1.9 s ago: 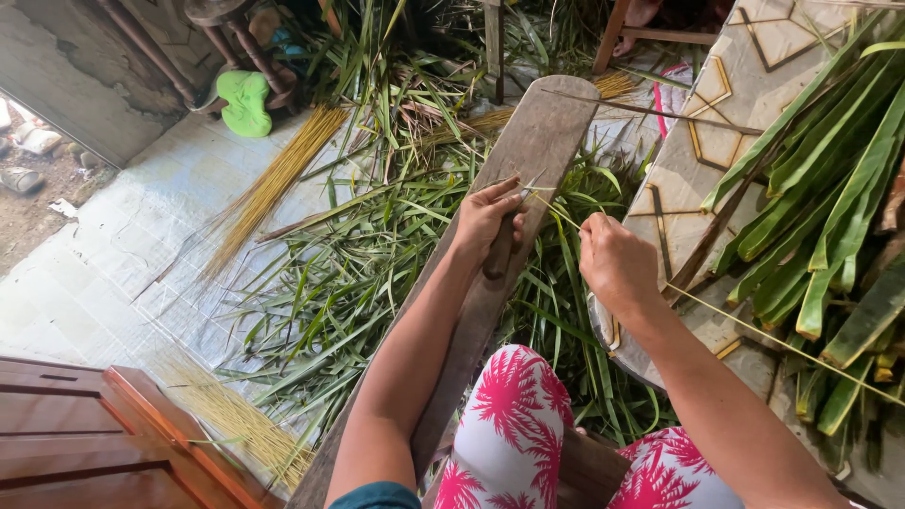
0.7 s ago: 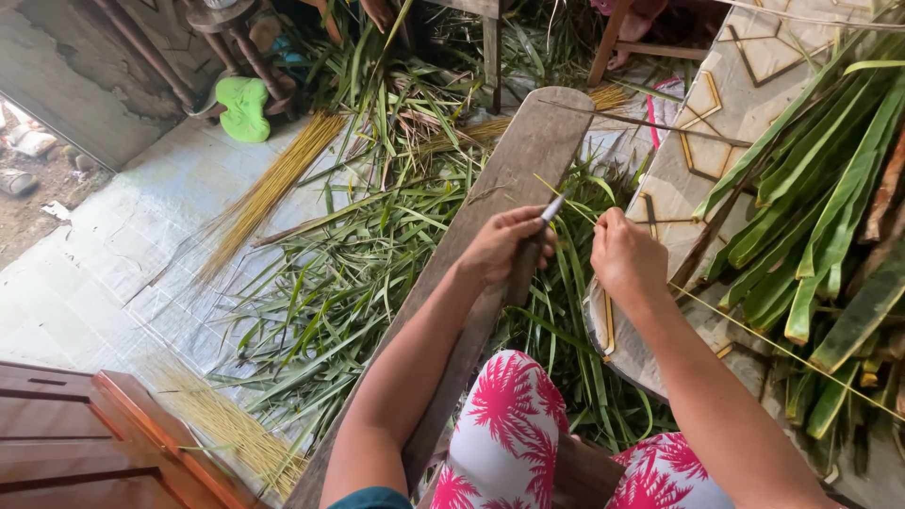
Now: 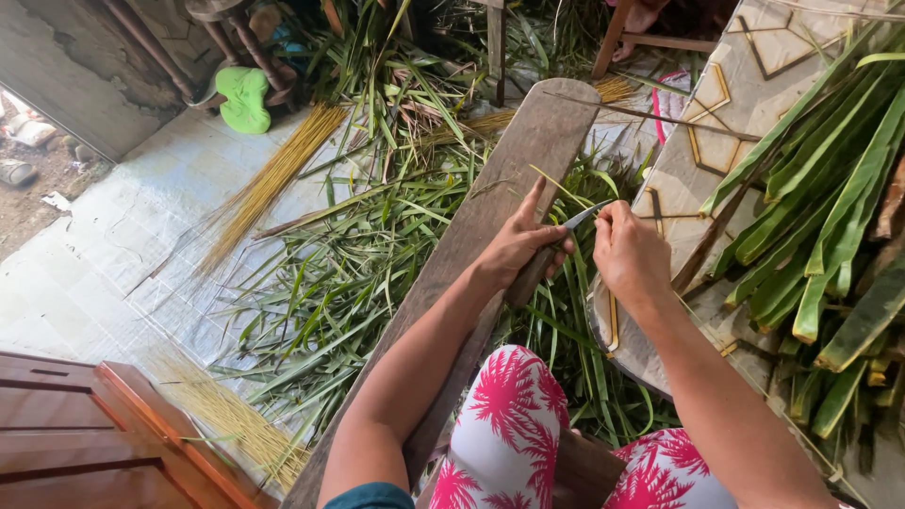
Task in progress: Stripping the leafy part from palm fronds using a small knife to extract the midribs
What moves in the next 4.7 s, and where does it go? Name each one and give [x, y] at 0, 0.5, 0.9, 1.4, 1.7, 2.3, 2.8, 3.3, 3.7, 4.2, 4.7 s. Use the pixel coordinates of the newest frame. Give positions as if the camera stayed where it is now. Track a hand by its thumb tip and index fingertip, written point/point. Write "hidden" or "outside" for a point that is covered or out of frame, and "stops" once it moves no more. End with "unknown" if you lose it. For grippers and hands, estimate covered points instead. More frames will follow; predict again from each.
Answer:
small knife with wooden handle: [552, 246] [541, 236] [535, 231] [510, 241] [542, 243] [507, 225] [536, 244] [500, 213] [519, 237] [555, 241] [494, 220]
thin yellow palm midrib: [700, 320] [698, 322] [699, 320] [699, 314] [699, 317] [697, 319] [700, 321] [674, 310] [671, 292] [683, 297] [682, 299]
left hand: [564, 231]/[544, 182] [553, 220]/[528, 173] [546, 212]/[522, 167] [533, 210]/[512, 162] [558, 225]/[565, 203] [518, 196]/[522, 181] [553, 227]/[563, 208] [512, 190]/[516, 175] [538, 211]/[549, 193] [567, 228]/[577, 219] [502, 192]/[502, 179]
right hand: [600, 225]/[604, 222] [589, 231]/[587, 234] [589, 233]/[586, 234] [592, 228]/[590, 232] [591, 230]/[587, 233] [584, 239]/[580, 241] [588, 234]/[582, 239] [583, 239]/[580, 244] [598, 232]/[603, 236] [599, 233]/[604, 235] [590, 242]/[590, 244]

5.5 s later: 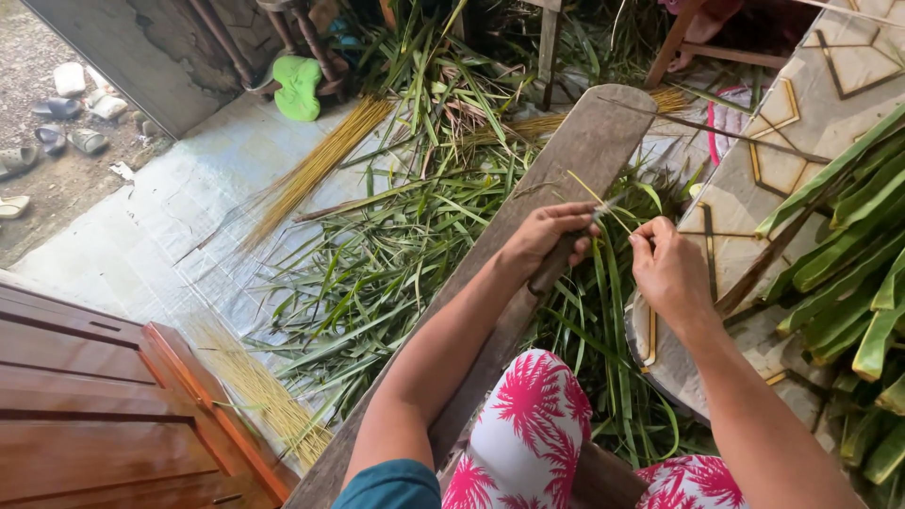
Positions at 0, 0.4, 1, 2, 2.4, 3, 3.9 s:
small knife with wooden handle: [571, 240] [528, 224] [531, 217] [556, 227] [564, 234] [564, 231] [579, 303]
thin yellow palm midrib: [725, 320] [726, 320] [724, 323] [720, 335] [735, 344] [728, 329] [814, 508]
left hand: [586, 217]/[594, 204] [547, 191]/[553, 175] [540, 187]/[543, 174] [571, 211]/[560, 180] [579, 205]/[564, 190] [569, 220]/[552, 189] [604, 323]/[609, 291]
right hand: [634, 239]/[635, 242] [637, 239]/[637, 243] [638, 239]/[632, 244] [625, 250]/[628, 252] [640, 241]/[642, 241] [630, 245]/[629, 242] [616, 338]/[623, 336]

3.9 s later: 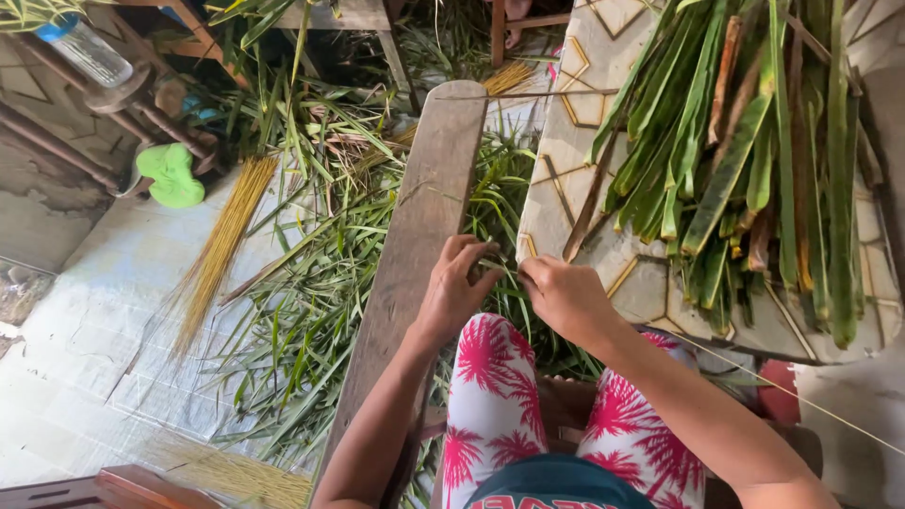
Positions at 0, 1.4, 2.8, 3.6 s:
small knife with wooden handle: [478, 266] [172, 490] outside [424, 245]
left hand: [503, 274]/[497, 246] [167, 449]/[173, 458] outside [418, 209]/[432, 205]
right hand: [520, 282]/[525, 278] [830, 267]/[818, 259] [518, 292]/[515, 264] [536, 274]/[530, 263]

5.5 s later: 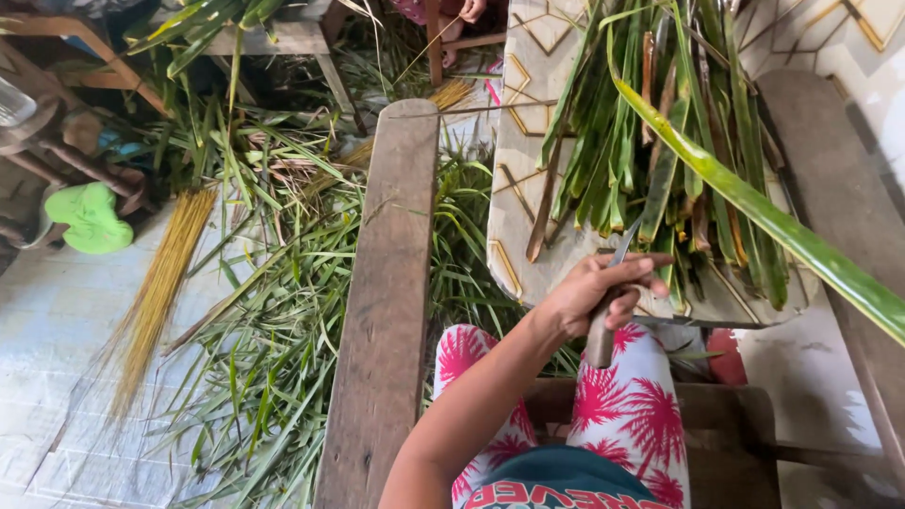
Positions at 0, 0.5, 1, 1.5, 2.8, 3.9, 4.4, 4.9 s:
small knife with wooden handle: [609, 290] [602, 243] [421, 242] [408, 292] [440, 296] stops
long green palm leaflet: hidden [715, 260] [516, 251] [416, 222] [321, 174] [341, 169] [326, 171] [334, 168]
left hand: [648, 264]/[667, 260] [621, 201]/[632, 210] [433, 207]/[438, 203] [379, 253]/[407, 251] [435, 266]/[446, 257] stops

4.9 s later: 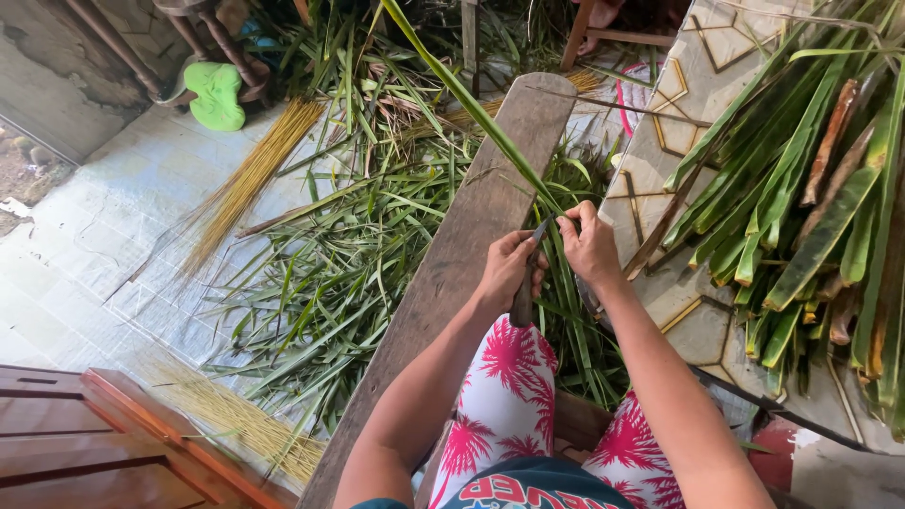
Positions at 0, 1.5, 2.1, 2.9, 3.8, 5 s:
small knife with wooden handle: [527, 266] [517, 265] [485, 239] [450, 233] [416, 232] [372, 235]
long green palm leaflet: [474, 109] [452, 110] [426, 127] [435, 181] [508, 257] [618, 331]
left hand: [533, 240]/[543, 238] [529, 232]/[538, 224] [485, 216]/[491, 210] [456, 209]/[461, 200] [419, 206]/[421, 198] [367, 213]/[366, 207]
right hand: [561, 216]/[569, 216] [545, 252]/[551, 245] [540, 270]/[542, 270] [594, 348]/[595, 341] [763, 455]/[747, 421] unknown

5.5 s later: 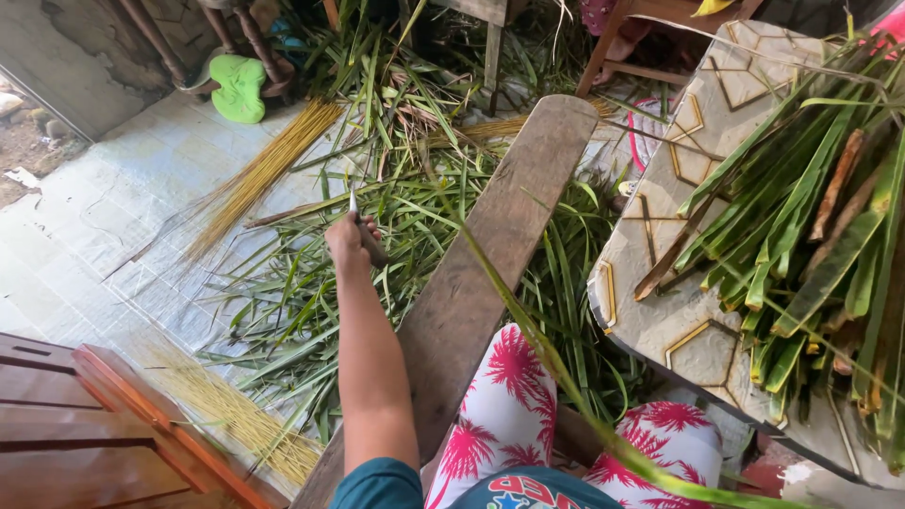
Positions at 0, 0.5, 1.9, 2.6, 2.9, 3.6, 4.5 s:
small knife with wooden handle: [359, 226] [394, 216] [559, 236] [515, 246] [507, 249] [530, 256] [463, 188]
long green palm leaflet: [645, 348] [682, 345] [720, 178] [597, 324] [608, 374] [621, 366] [662, 330]
left hand: [351, 214]/[357, 216] [406, 191]/[405, 210] [576, 244]/[569, 234] [511, 197]/[537, 199] [519, 213]/[529, 208] [555, 230]/[564, 232] [487, 192]/[469, 205]

